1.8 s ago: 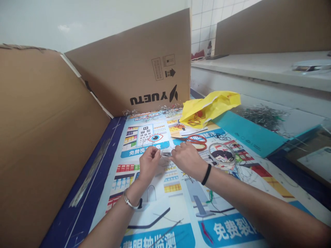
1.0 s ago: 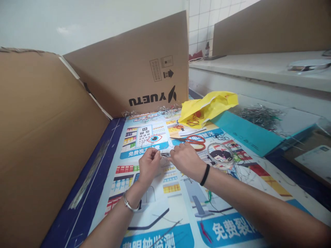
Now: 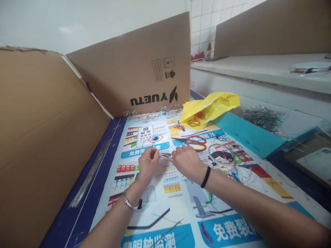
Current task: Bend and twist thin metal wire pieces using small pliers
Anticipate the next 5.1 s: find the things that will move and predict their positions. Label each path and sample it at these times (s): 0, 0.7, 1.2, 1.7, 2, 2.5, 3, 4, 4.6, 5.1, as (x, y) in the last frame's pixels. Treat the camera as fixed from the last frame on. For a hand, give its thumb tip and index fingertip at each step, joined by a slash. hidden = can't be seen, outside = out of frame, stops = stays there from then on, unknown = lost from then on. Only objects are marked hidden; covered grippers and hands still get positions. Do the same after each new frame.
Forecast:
thin bent silver wire piece: (162, 156) (162, 156) (162, 157) (159, 156) (160, 155) (160, 155) (159, 156) (157, 169) (156, 167) (162, 159)
right hand: (170, 159)/(176, 158) (170, 159)/(175, 158) (173, 157)/(176, 158) (169, 160)/(174, 157) (170, 158)/(175, 155) (170, 158)/(175, 156) (169, 159)/(173, 158) (166, 163)/(173, 166) (164, 163)/(170, 167) (167, 156)/(175, 158)

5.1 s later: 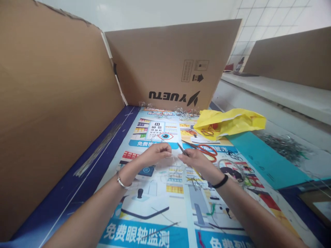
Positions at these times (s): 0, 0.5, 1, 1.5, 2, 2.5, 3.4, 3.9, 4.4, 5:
small dark-tipped pliers: (184, 151) (182, 153) (183, 153) (184, 157) (185, 152) (179, 158) stops
thin bent silver wire piece: (172, 158) (172, 159) (173, 160) (175, 166) (177, 164) (172, 162) stops
left hand: (171, 154)/(169, 156) (175, 153)/(174, 149) (174, 155)/(171, 156) (177, 159)/(174, 164) (177, 159)/(172, 163) (172, 157)/(169, 160) stops
right hand: (178, 156)/(185, 161) (177, 158)/(180, 162) (178, 158)/(181, 154) (179, 157)/(183, 162) (180, 154)/(179, 155) (185, 157)/(186, 158) (186, 156)/(185, 159) (185, 156)/(185, 159) (186, 157)/(185, 159) (184, 159)/(185, 161)

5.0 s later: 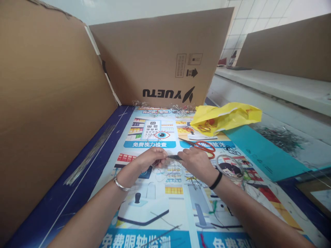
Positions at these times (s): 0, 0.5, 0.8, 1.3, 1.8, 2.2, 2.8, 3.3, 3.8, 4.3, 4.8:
right hand: (182, 158)/(183, 160) (176, 162)/(183, 165) (176, 162)/(182, 165) (181, 158)/(183, 159) (183, 157)/(184, 159) (184, 157)/(184, 159) (182, 159)/(184, 161) (176, 163)/(184, 167) (181, 159)/(182, 160) (180, 159)/(182, 160) (182, 154)/(180, 155)

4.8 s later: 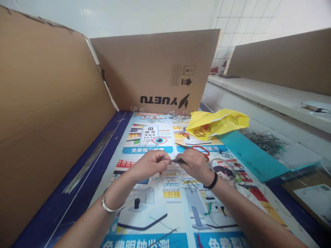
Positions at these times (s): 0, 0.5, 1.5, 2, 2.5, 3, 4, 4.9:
small dark-tipped pliers: (179, 161) (186, 157) (188, 155) (189, 151) (175, 157) (175, 158) (182, 151) (180, 150)
thin bent silver wire piece: (171, 169) (175, 168) (173, 167) (173, 165) (167, 165) (165, 162) (175, 167) (171, 162)
left hand: (168, 163)/(168, 167) (170, 162)/(170, 166) (170, 157)/(169, 161) (168, 158)/(168, 162) (163, 159)/(163, 154) (161, 158)/(162, 155) (179, 176)/(181, 162) (171, 168)/(171, 155)
right hand: (178, 159)/(177, 160) (182, 156)/(181, 156) (179, 156)/(180, 160) (179, 154)/(181, 157) (174, 160)/(178, 164) (174, 160)/(176, 162) (179, 155)/(177, 155) (177, 153)/(175, 151)

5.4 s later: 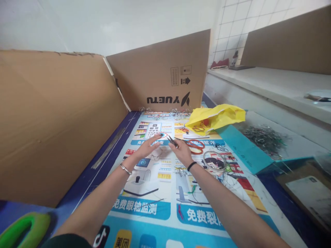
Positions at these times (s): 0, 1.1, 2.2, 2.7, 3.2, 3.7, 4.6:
thin bent silver wire piece: (164, 146) (157, 155) (160, 153) (153, 152) (152, 153) (156, 151) (155, 149)
left hand: (160, 144)/(162, 137) (150, 155)/(151, 153) (151, 152)/(154, 153) (149, 150)/(151, 145) (150, 148)/(152, 145) (150, 148)/(152, 145) (149, 149)/(151, 148)
right hand: (170, 144)/(172, 145) (165, 151)/(164, 150) (165, 154)/(163, 155) (161, 153)/(161, 156) (156, 152)/(158, 155) (162, 149)/(161, 149) (161, 146)/(160, 147)

